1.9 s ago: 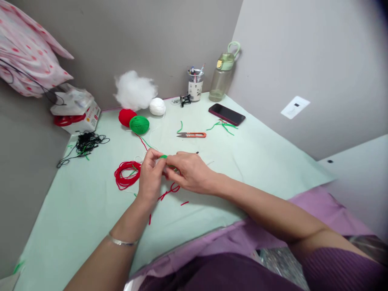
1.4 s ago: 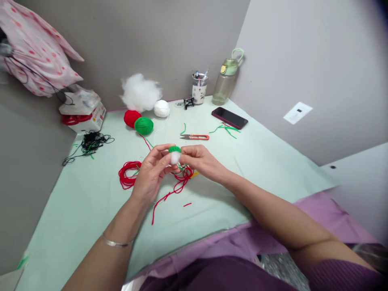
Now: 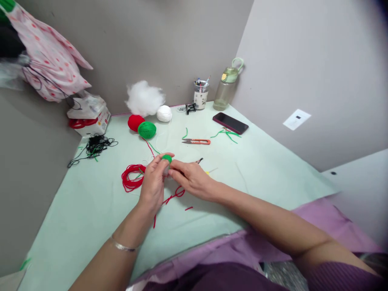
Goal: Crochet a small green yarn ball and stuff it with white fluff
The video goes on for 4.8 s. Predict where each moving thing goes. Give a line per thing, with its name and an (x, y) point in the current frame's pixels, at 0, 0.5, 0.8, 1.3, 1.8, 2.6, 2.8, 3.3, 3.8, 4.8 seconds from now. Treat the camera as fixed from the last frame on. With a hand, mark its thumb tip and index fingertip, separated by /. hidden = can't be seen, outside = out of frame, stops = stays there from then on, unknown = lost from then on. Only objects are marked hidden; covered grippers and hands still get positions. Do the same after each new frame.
small green crochet piece with white stuffing: (167, 160) (153, 155) (153, 154) (156, 154) (161, 155) (165, 157) (167, 158) (167, 158) (164, 157) (176, 157)
yellow-handled crochet hook: (208, 173) (208, 173) (198, 176) (201, 161) (191, 168) (195, 170) (195, 169) (195, 169) (185, 177) (189, 156)
left hand: (170, 160)/(171, 156) (159, 156)/(158, 151) (160, 157)/(159, 151) (162, 155)/(162, 149) (166, 158)/(167, 149) (170, 156)/(168, 152) (172, 156)/(169, 153) (171, 157)/(169, 155) (168, 156)/(169, 154) (174, 155)/(178, 152)
right hand: (170, 172)/(170, 178) (202, 168)/(199, 170) (208, 171)/(205, 177) (209, 164)/(208, 170) (189, 168)/(189, 173) (184, 168)/(179, 174) (184, 168)/(178, 173) (182, 164)/(178, 169) (174, 176)/(171, 183) (178, 158)/(181, 152)

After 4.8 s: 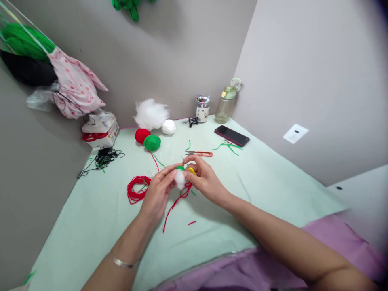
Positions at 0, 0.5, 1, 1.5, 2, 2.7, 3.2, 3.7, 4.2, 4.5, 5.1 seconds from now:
small green crochet piece with white stuffing: (180, 171) (178, 171) (173, 170) (174, 171) (172, 172) (162, 166) (168, 167) (178, 172) (183, 173) (180, 176) (179, 173)
yellow-handled crochet hook: (192, 171) (191, 173) (196, 191) (199, 184) (185, 188) (211, 182) (225, 178) stops
left hand: (178, 169)/(182, 166) (179, 171)/(181, 166) (177, 171)/(177, 164) (178, 172)/(178, 169) (174, 172)/(177, 172) (163, 165)/(168, 162) (169, 167)/(171, 162) (178, 172)/(177, 167) (183, 174)/(182, 170) (182, 175)/(177, 173) (178, 171)/(175, 169)
right hand: (182, 172)/(185, 165) (180, 173)/(184, 171) (182, 180)/(182, 187) (183, 175)/(184, 183) (178, 184)/(181, 192) (204, 179)/(201, 180) (177, 181)/(178, 185) (184, 167)/(189, 167) (183, 173)/(187, 173) (185, 175)/(185, 178) (183, 175)/(188, 180)

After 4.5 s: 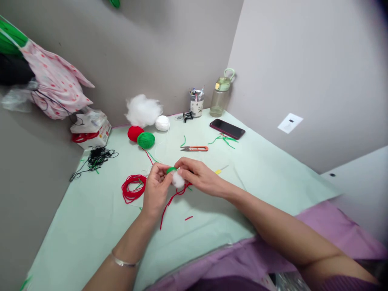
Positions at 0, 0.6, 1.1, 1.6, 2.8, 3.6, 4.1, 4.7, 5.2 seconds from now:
left hand: (176, 171)/(171, 170) (172, 168)/(169, 165) (179, 171)/(172, 170) (172, 170)/(168, 168) (178, 171)/(170, 170) (170, 169)/(163, 174) (180, 170)/(171, 173) (171, 171)/(165, 170) (178, 171)/(176, 170)
right hand: (179, 172)/(178, 174) (177, 172)/(182, 176) (181, 173)/(186, 177) (178, 174)/(182, 177) (177, 175)/(182, 179) (176, 176)/(177, 172) (179, 169)/(185, 176) (175, 175)/(177, 178) (179, 170)/(185, 174)

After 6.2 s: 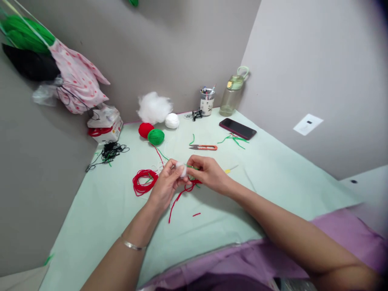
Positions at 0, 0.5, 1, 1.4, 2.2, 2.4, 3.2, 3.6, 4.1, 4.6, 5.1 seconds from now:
left hand: (188, 167)/(180, 170) (188, 169)/(181, 168) (186, 169)/(182, 168) (186, 166)/(185, 165) (182, 167)/(173, 165) (183, 168)/(172, 168) (186, 166)/(174, 170) (184, 167)/(177, 165) (188, 167)/(181, 162) (185, 167)/(180, 166) (185, 167)/(177, 167)
right hand: (185, 172)/(190, 175) (185, 169)/(191, 178) (182, 168)/(191, 176) (187, 168)/(195, 176) (189, 160)/(195, 161) (182, 169)/(190, 177) (185, 174)/(188, 181) (185, 172)/(194, 178) (188, 170)/(194, 176) (185, 173)/(193, 179) (187, 175)/(187, 180)

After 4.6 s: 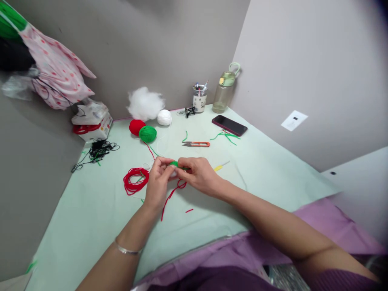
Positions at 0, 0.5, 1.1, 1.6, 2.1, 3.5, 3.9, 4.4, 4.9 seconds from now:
right hand: (178, 170)/(186, 175) (180, 172)/(179, 177) (181, 165)/(192, 169) (178, 174)/(180, 177) (180, 167)/(189, 172) (180, 174)/(181, 179) (180, 166)/(188, 171) (179, 176)/(178, 179) (178, 167)/(186, 172)

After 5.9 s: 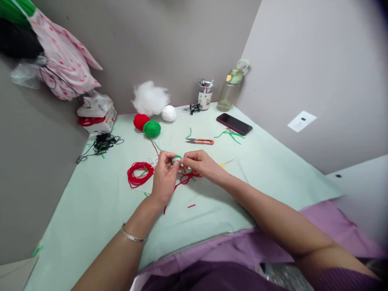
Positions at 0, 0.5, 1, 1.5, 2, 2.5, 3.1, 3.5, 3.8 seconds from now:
small green crochet piece with white stuffing: (178, 159) (180, 158) (176, 160) (164, 151) (164, 151) (164, 152) (170, 154) stops
yellow-handled crochet hook: (222, 166) (222, 166) (222, 166) (222, 166) (218, 166) (186, 170) (193, 174) stops
left hand: (182, 161)/(176, 158) (183, 158)/(177, 158) (182, 161)/(175, 158) (168, 151)/(163, 149) (168, 151)/(165, 147) (169, 151)/(167, 147) (175, 154)/(170, 152) stops
right hand: (179, 159)/(188, 169) (183, 162)/(192, 169) (179, 167)/(177, 173) (208, 156)/(198, 152) (223, 166)/(221, 173) (182, 168)/(176, 171) (179, 162)/(175, 169) (181, 163)/(180, 171) (182, 163)/(182, 169)

